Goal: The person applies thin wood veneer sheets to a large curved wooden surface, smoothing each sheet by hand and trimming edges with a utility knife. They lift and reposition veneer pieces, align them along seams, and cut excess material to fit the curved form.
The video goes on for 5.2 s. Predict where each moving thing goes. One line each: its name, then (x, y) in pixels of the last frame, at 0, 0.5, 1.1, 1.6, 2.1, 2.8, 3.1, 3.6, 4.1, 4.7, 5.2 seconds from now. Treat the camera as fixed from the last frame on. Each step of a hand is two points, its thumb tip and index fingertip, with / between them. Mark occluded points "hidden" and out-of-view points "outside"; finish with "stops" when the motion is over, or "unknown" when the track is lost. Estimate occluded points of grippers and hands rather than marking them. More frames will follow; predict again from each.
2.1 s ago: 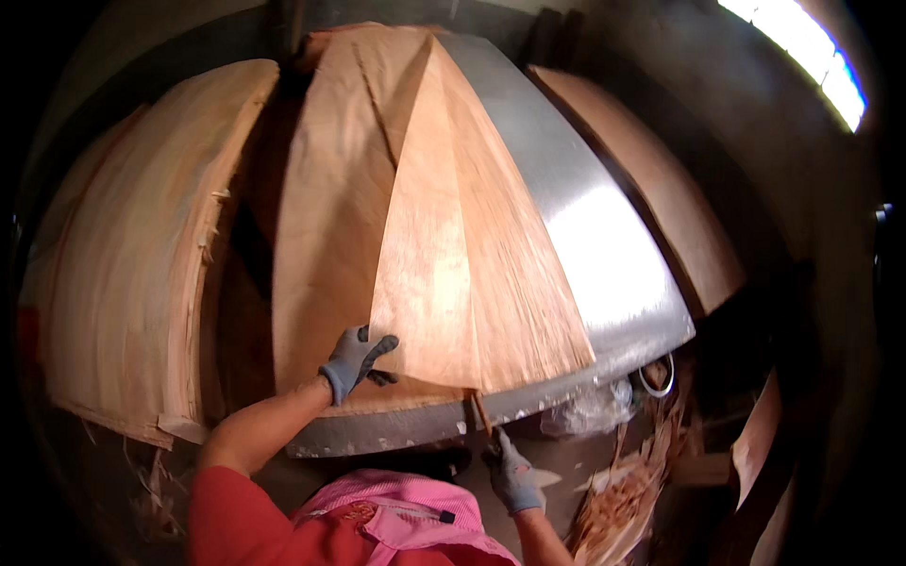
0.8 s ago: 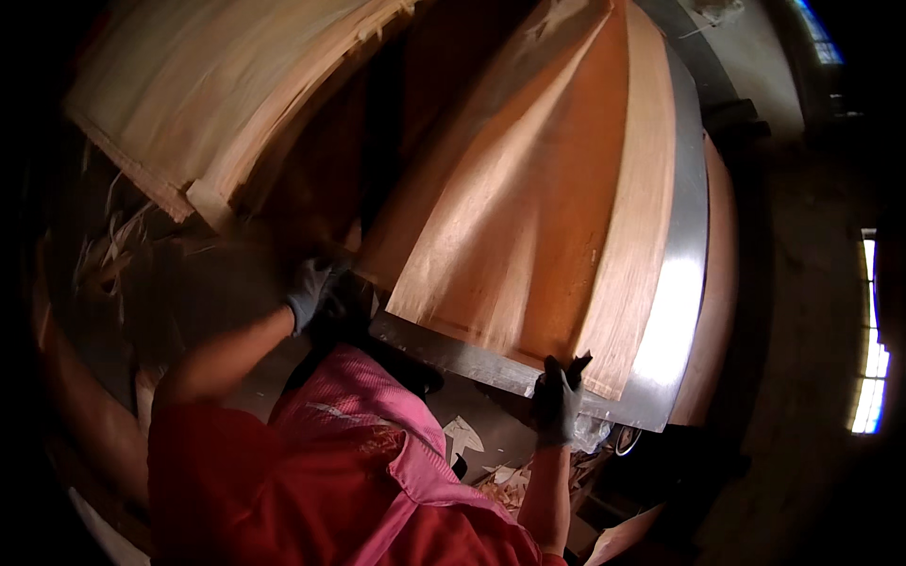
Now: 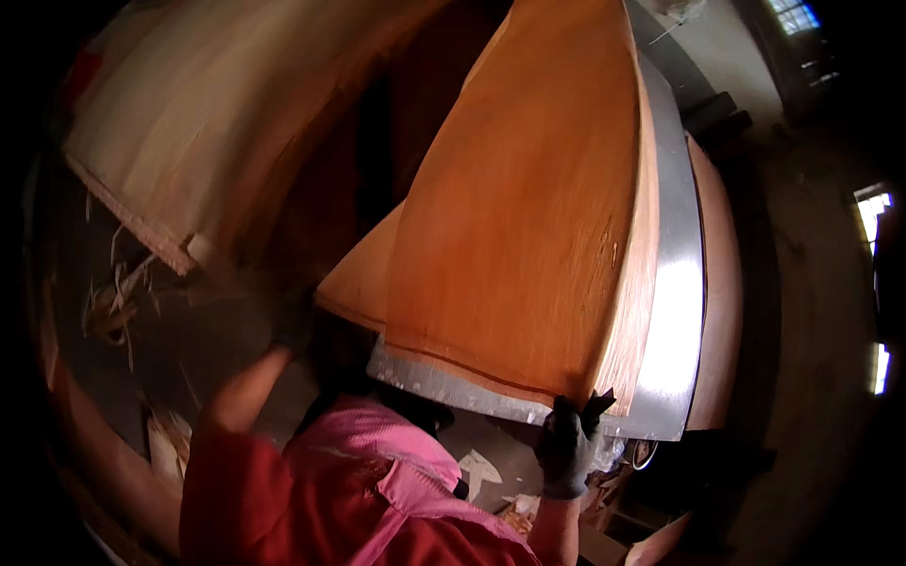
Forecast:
large veneer sheet: (517, 226) (581, 156) (639, 235) (676, 307) (666, 299) (680, 323) (683, 325) (690, 332) (676, 308) (674, 304) (681, 323)
long wooden stick: (623, 269) hidden hidden hidden hidden (705, 434) (700, 471) (711, 450) (689, 434) (725, 358) (734, 383)
black utility knife: (600, 405) (652, 401) (676, 431) (672, 443) (665, 457) (672, 435) hidden hidden hidden hidden hidden
left hand: (318, 297)/(318, 285) (366, 256)/(369, 245) (559, 339)/(555, 330) (587, 412)/(595, 399) (576, 438)/(582, 425) (590, 427)/(594, 420) (591, 426)/(599, 416) (616, 422)/(624, 412) (634, 427)/(640, 416) (655, 420)/(658, 409) (658, 437)/(659, 426)
right hand: (568, 405)/(575, 395) (628, 397)/(657, 382) (662, 423)/(671, 418) (662, 438)/(670, 431) (656, 452)/(664, 446) (663, 441)/(675, 433) (658, 461)/(672, 452) (673, 441)/(683, 434) (652, 429)/(659, 420) (641, 448)/(646, 442) (665, 446)/(668, 440)

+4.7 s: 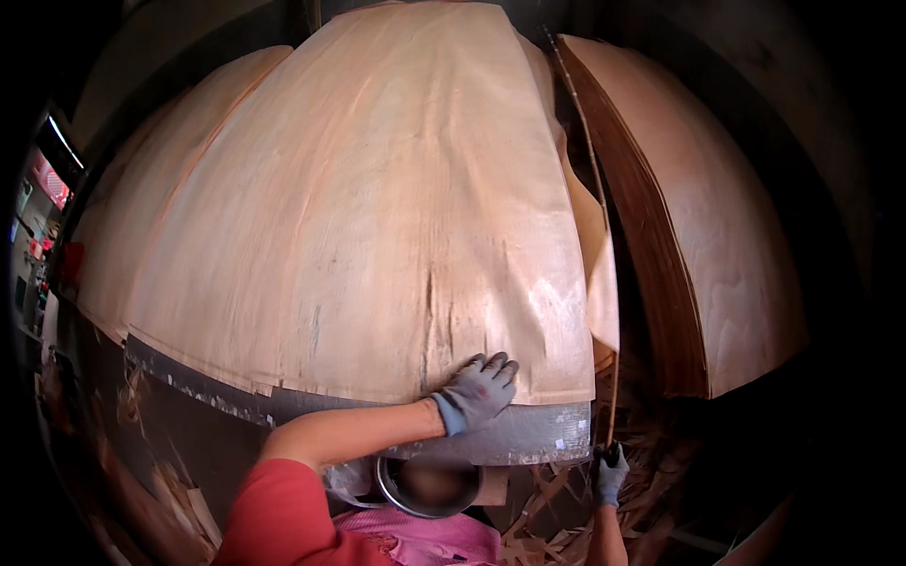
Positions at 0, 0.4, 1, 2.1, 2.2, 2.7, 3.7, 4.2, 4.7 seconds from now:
large veneer sheet: (439, 212) (437, 226) (424, 225) (417, 221) (416, 219) (449, 190) stops
long wooden stick: (609, 233) (582, 252) (548, 210) (500, 151) (499, 150) (543, 274) stops
black utility knife: hidden hidden hidden hidden hidden (591, 361) (576, 396) (552, 542) outside
left hand: (502, 401)/(507, 379) (545, 431)/(542, 411) (394, 398)/(393, 346) (380, 403)/(379, 354) (381, 403)/(380, 354) (380, 402)/(383, 355) (366, 426)/(370, 392) (386, 485)/(403, 458) (401, 496)/(428, 461)
right hand: (595, 453)/(604, 441) (598, 442)/(604, 432) (574, 431)/(585, 416) (555, 332)/(565, 318) (556, 333)/(567, 318) (589, 365)/(602, 349) (575, 396)/(586, 382) (551, 533)/(544, 529) outside

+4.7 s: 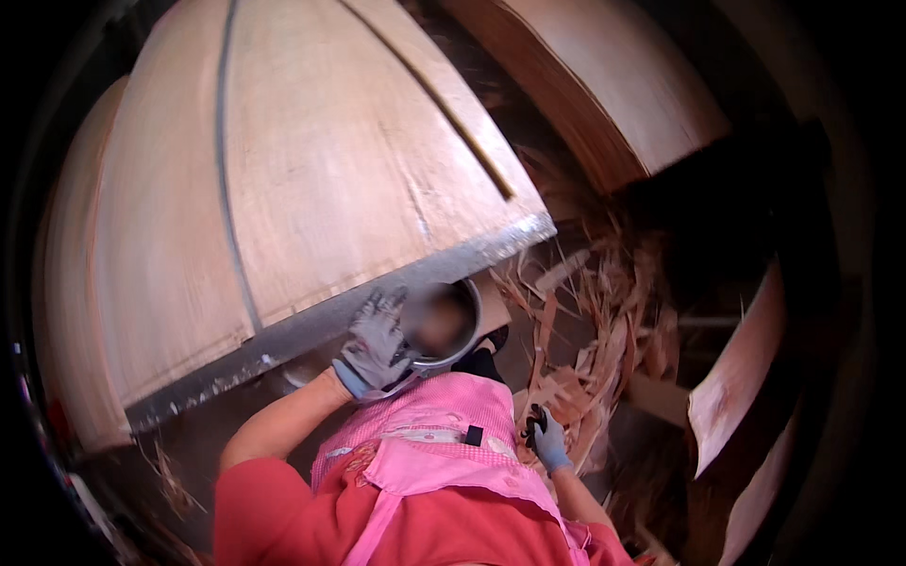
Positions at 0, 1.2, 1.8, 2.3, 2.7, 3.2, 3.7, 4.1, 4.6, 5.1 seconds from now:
black utility knife: (537, 416) (529, 450) (564, 418) (569, 435) (559, 460) (583, 443) (595, 392) (588, 398) (599, 400) (612, 402)
small veneer piece with a knothole: hidden (557, 401) (557, 401) (557, 401) (557, 401) (557, 401) (557, 401) (557, 401) (555, 400) (600, 376)
left hand: (411, 356)/(413, 304) (468, 263)/(485, 211) (451, 258)/(464, 209) (442, 247)/(465, 203) (503, 351)/(522, 318) (530, 311)/(532, 297) (521, 294)/(520, 287) (499, 283)/(497, 285) (480, 272)/(475, 270) (491, 299)/(487, 294)
right hand: (532, 421)/(533, 407) (526, 452)/(525, 448) (562, 415)/(559, 414) (567, 437)/(568, 432) (561, 458)/(557, 461) (582, 442)/(579, 440) (594, 390)/(593, 388) (587, 394)/(587, 396) (555, 405)/(557, 400) (607, 397)/(607, 397)

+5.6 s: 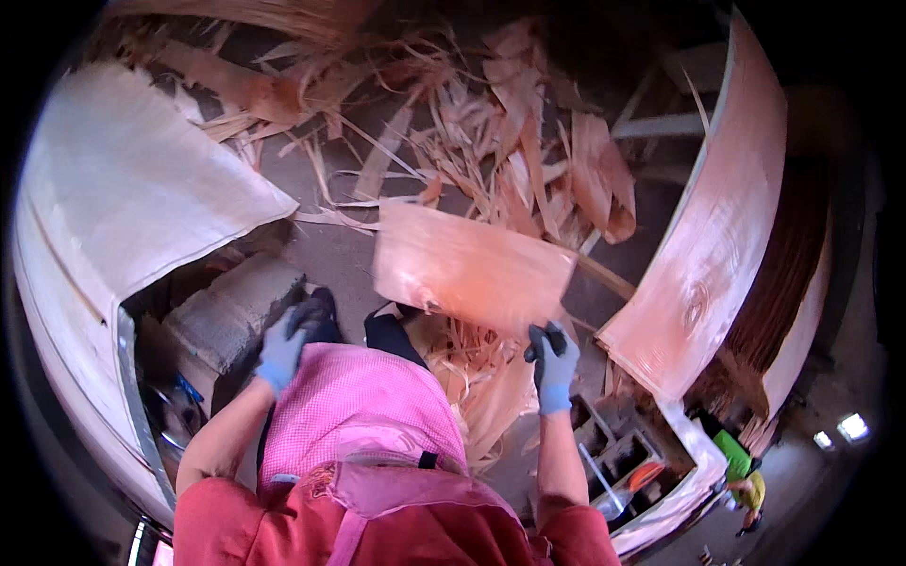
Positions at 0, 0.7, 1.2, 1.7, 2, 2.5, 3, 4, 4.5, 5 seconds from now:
black utility knife: (553, 340) (354, 547) (255, 495) (306, 352) (218, 327) (201, 345) (157, 315) (82, 244) (83, 234) hidden
small veneer piece with a knothole: (474, 269) (248, 455) (204, 486) (171, 466) (153, 454) (163, 419) (166, 423) (76, 265) (94, 278) (37, 361)
narrow veneer scrap: hidden hidden hidden (255, 337) (198, 329) (186, 353) hidden hidden hidden hidden
left hand: (305, 331)/(311, 307) (243, 404)/(231, 359) (222, 471)/(192, 447) (138, 459)/(137, 450) (124, 457)/(126, 445) (105, 399)/(97, 386) (167, 390)/(141, 353) (103, 397)/(88, 391) (78, 355)/(61, 350) (67, 397)/(57, 361)
right hand: (533, 331)/(538, 335) (357, 530)/(316, 510) (267, 492)/(240, 486) (307, 363)/(295, 330) (209, 340)/(206, 303) (213, 351)/(193, 340) (410, 338)/(404, 317) (89, 258)/(87, 249) (94, 255)/(94, 242) (43, 357)/(37, 352)

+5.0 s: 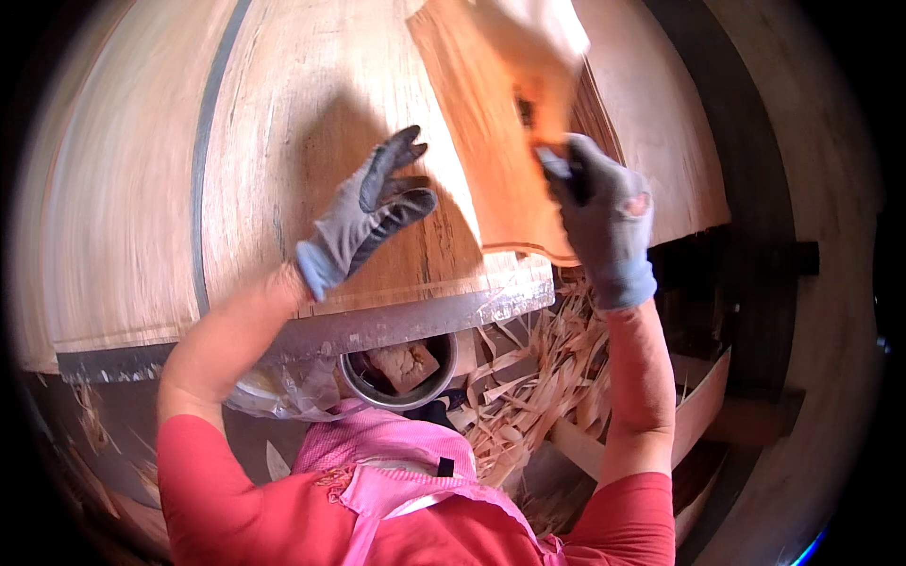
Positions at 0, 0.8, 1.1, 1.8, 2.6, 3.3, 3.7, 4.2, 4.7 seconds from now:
black utility knife: (573, 170) (454, 342) (461, 315) (498, 262) (501, 270) (531, 277) (476, 142) (418, 94) (417, 102)
small veneer piece with a knothole: (503, 127) (351, 233) (353, 200) (402, 200) (404, 205) (407, 200) (403, 194) (403, 194) (411, 199)
left hand: (414, 188)/(407, 130) (277, 225)/(302, 208) (268, 202)/(302, 192) (404, 118)/(399, 74) (412, 121)/(417, 76) (415, 126)/(413, 75) (420, 132)/(406, 66) (393, 105)/(402, 61) (399, 106)/(403, 59)
right hand: (537, 171)/(542, 155) (437, 340)/(428, 360) (438, 322)/(439, 311) (477, 268)/(480, 270) (480, 274)/(483, 277) (507, 281)/(513, 262) (466, 157)/(472, 156) (417, 102)/(429, 98) (409, 109)/(424, 87)

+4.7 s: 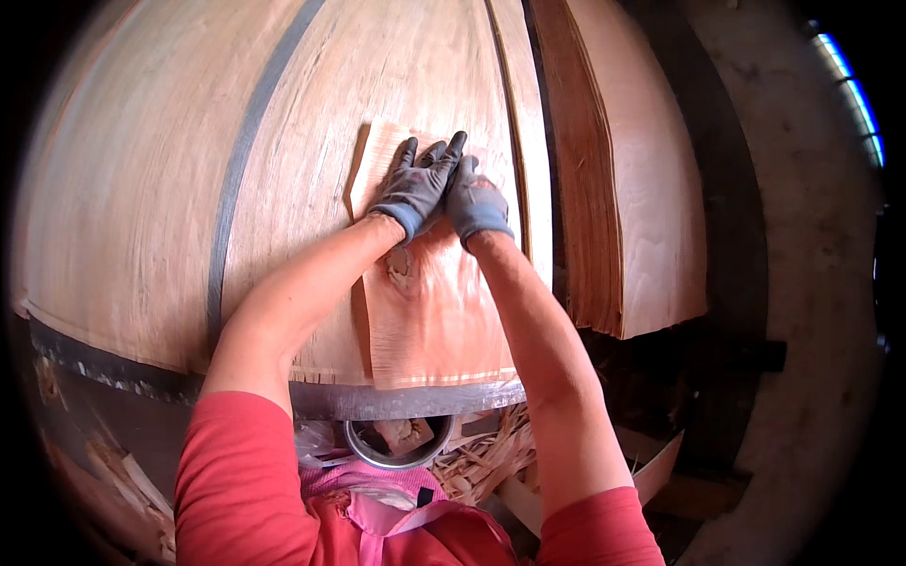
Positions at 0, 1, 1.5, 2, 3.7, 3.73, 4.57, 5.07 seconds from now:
black utility knife: (456, 177) (511, 239) (464, 166) (496, 253) (479, 279) (476, 276) (458, 269) (458, 269)
small veneer piece with a knothole: (432, 276) (429, 267) (422, 265) (431, 261) (408, 269) (407, 270) (396, 260) (289, 323)
thin curved veneer offcut: hidden hidden hidden (494, 182) (581, 272) (578, 269) hidden hidden
left hand: (439, 177)/(457, 131) (459, 212)/(460, 170) (454, 215)/(454, 175) (461, 212)/(460, 172) (450, 208)/(456, 167) (448, 207)/(455, 166) (370, 305)/(344, 312) (315, 385)/(308, 374)
right hand: (447, 183)/(465, 162) (511, 262)/(511, 221) (489, 184)/(467, 148) (503, 268)/(495, 235) (487, 245)/(476, 277) (482, 246)/(474, 278) (460, 287)/(467, 276) (463, 285)/(469, 277)

